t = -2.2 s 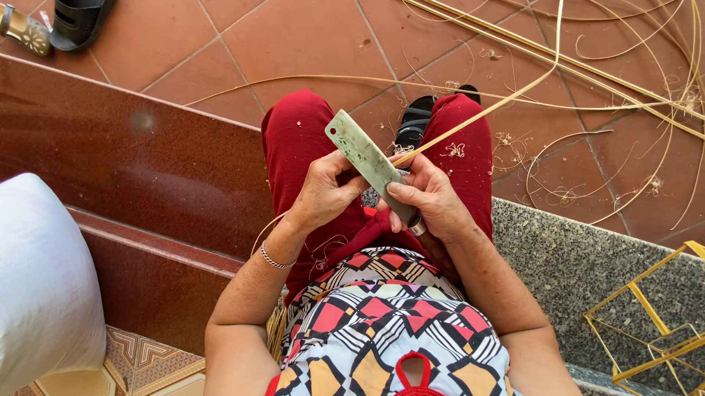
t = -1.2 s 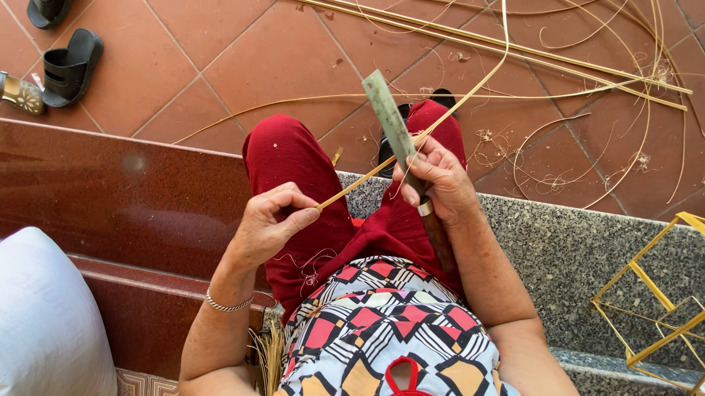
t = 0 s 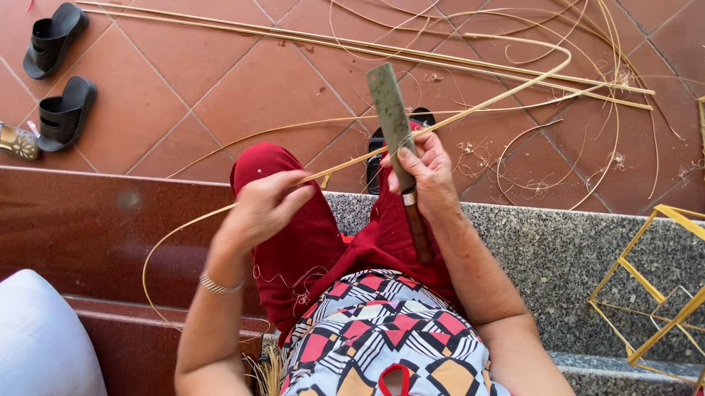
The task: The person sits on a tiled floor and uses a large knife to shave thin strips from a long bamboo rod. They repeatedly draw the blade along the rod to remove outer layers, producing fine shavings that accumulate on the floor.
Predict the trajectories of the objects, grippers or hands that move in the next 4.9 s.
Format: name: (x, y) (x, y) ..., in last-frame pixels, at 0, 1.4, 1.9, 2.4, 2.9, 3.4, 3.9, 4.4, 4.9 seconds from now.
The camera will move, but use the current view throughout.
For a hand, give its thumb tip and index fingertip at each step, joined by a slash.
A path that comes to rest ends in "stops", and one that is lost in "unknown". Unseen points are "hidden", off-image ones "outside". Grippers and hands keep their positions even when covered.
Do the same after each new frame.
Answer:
large knife with wooden handle: (403, 163) (487, 140) (475, 125) (405, 140) (431, 125) (464, 106) (487, 101) (487, 99) (398, 131)
long thin bamboo strip: (369, 155) (373, 137) (357, 125) (377, 120) (368, 124) (342, 123) (335, 118) (337, 117) (361, 120)
left hand: (306, 195)/(305, 179) (232, 162)/(232, 152) (196, 123)/(195, 104) (375, 126)/(372, 120) (324, 138)/(320, 133) (264, 144)/(263, 139) (229, 142)/(231, 137) (233, 128)/(238, 122) (372, 121)/(372, 116)
right hand: (403, 150)/(409, 142) (500, 122)/(499, 115) (481, 114)/(489, 105) (406, 127)/(415, 113) (435, 112)/(443, 97) (473, 98)/(481, 82) (499, 93)/(510, 77) (496, 89)/(513, 72) (400, 123)/(410, 104)

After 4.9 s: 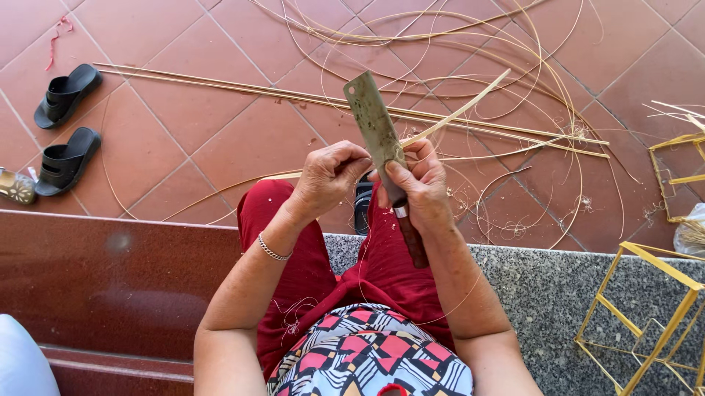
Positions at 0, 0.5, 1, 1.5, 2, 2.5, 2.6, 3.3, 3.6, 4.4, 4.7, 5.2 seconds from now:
large knife with wooden handle: (390, 171) (436, 151) (484, 135) (485, 187) (417, 160) (516, 120) (532, 116) (380, 196) (384, 192) (428, 176) (438, 171) (461, 163)
long thin bamboo strip: (358, 161) (342, 162) (320, 160) (314, 129) (374, 127) (381, 125) (403, 125) (407, 149) (409, 148) (448, 140) (458, 137) (426, 153)
left hand: (367, 162)/(367, 158) (339, 170)/(339, 167) (307, 165)/(307, 163) (311, 129)/(310, 125) (365, 127)/(363, 128) (317, 160)/(310, 154) (315, 164)/(311, 158) (357, 176)/(366, 170) (357, 178)/(365, 173) (339, 194)/(343, 195) (332, 198)/(336, 197) (309, 205)/(313, 202)
right hand: (391, 163)/(400, 149) (440, 145)/(443, 132) (495, 130)/(497, 117) (496, 162)/(486, 149) (422, 154)/(415, 116) (523, 105)/(532, 92) (539, 102)/(549, 86) (377, 180)/(371, 167) (384, 180)/(379, 164) (430, 163)/(431, 148) (441, 159)/(442, 144) (467, 149)/(467, 134)

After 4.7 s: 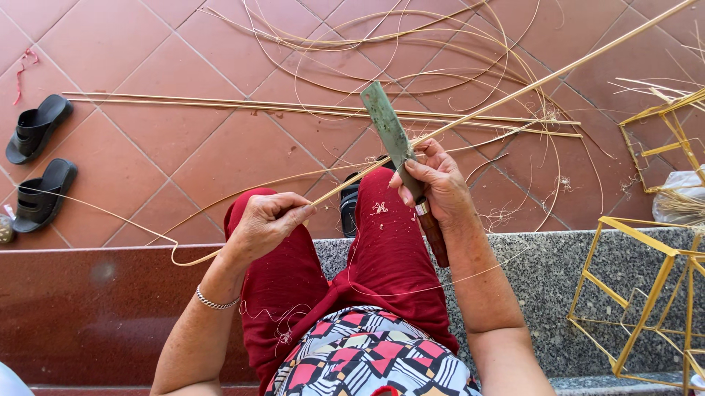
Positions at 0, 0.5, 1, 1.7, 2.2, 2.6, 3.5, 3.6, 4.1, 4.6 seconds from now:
large knife with wooden handle: (409, 174) (430, 163) (462, 147) (520, 135) (521, 142) (383, 182) (379, 219) (363, 228) (355, 234) (371, 220)
long thin bamboo strip: (424, 139) (395, 158) (370, 163) (340, 167) (265, 150) (352, 168) (345, 205) (357, 196) (355, 204) (349, 217)
left hand: (310, 212)/(314, 210) (287, 221)/(290, 217) (251, 226)/(256, 218) (211, 217)/(217, 214) (246, 178)/(251, 179) (343, 178)/(340, 171) (335, 218)/(342, 226) (338, 218)/(346, 226) (334, 223)/(348, 228) (329, 232)/(336, 245)
right hand: (411, 161)/(409, 147) (434, 149)/(433, 134) (467, 134)/(467, 120) (530, 120)/(535, 115) (536, 132)/(520, 115) (387, 169)/(380, 151) (379, 211)/(364, 193) (365, 219)/(353, 204) (355, 224)/(350, 214) (371, 211)/(366, 202)

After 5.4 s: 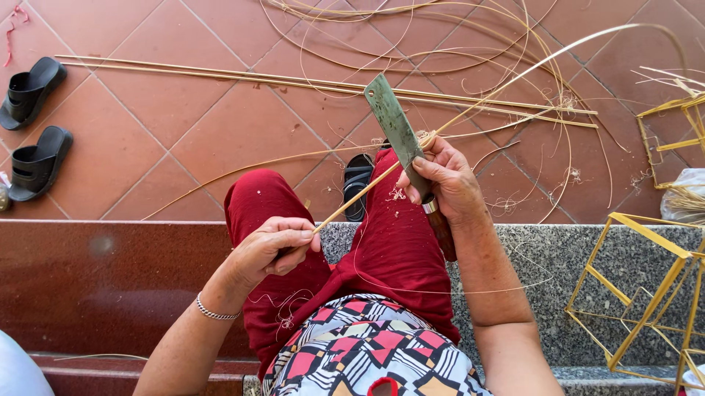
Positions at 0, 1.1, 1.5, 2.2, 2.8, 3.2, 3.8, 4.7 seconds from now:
large knife with wooden handle: (415, 169) (393, 175) (400, 175) (440, 147) (581, 108) (493, 157) (404, 167) (359, 233)
long thin bamboo strip: (369, 187) (371, 168) (370, 172) (378, 162) (356, 149) (357, 164) (369, 159) (363, 199)
left hand: (308, 232)/(314, 246) (361, 178)/(358, 170) (347, 193)/(345, 185) (303, 209)/(305, 205) (239, 203)/(239, 200) (306, 190)/(307, 192) (312, 199)/(313, 194) (336, 226)/(347, 232)
right hand: (417, 161)/(411, 148) (393, 160)/(392, 153) (404, 161)/(400, 151) (444, 135)/(438, 125) (596, 90)/(596, 88) (502, 140)/(486, 127) (401, 152)/(395, 139) (357, 223)/(351, 214)

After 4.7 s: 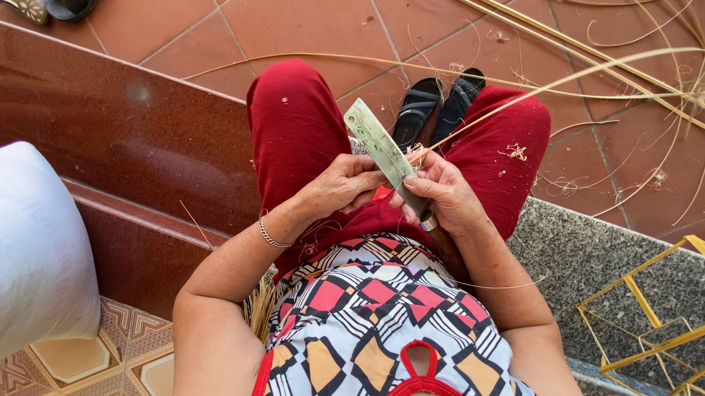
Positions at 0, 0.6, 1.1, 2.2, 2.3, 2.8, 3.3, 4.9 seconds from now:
large knife with wooden handle: (408, 189) (432, 180) (460, 164) (584, 103) (589, 114) (591, 117) (599, 106) outside
long thin bamboo strip: (424, 152) (407, 172) (421, 166) (280, 46) (237, 50) hidden hidden hidden
left hand: (384, 173)/(392, 182) (358, 194)/(361, 211) (327, 212)/(331, 227) (326, 214)/(329, 204) (319, 199)/(316, 194) (335, 201)/(333, 194) (448, 265)/(473, 239) (419, 99)/(419, 80)
right hand: (410, 178)/(404, 164) (442, 164)/(434, 153) (472, 149)/(458, 139) (618, 79)/(608, 81) (621, 85)/(610, 88) (621, 86)/(612, 94) (659, 62)/(643, 78) outside

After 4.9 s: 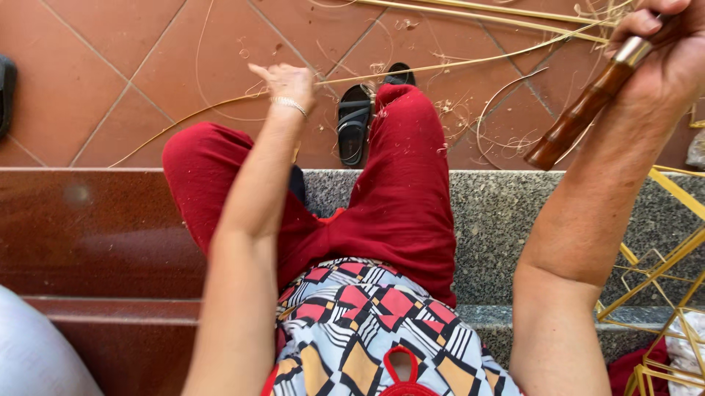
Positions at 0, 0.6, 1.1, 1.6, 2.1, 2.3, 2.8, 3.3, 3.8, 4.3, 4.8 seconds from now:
large knife with wooden handle: (633, 53) (620, 59) (605, 48) (526, 83) (422, 126) (384, 158) (408, 149) (447, 127) (457, 123) (379, 159) (418, 133)
long thin bamboo strip: hidden outside (469, 5) (413, 49) (389, 123) (401, 117) (376, 142) (378, 135) (373, 127) (390, 128) (369, 136)
left hand: (337, 89)/(330, 71) (343, 76)/(326, 73) (385, 189)/(377, 175) (341, 99)/(326, 71) (361, 142)/(353, 115) (356, 142)/(353, 127) (331, 165)/(330, 159) (263, 184)/(266, 175) (263, 164)/(263, 156) (350, 153)/(344, 146) (302, 166)/(300, 163)
right hand: outside/(686, 9) (677, 3)/(667, 15) outside (559, 47)/(538, 38) (432, 115)/(422, 107) (391, 148)/(385, 122) (413, 140)/(403, 121) (458, 119)/(456, 99) (468, 114)/(470, 89) (384, 149)/(380, 129) (429, 129)/(424, 101)

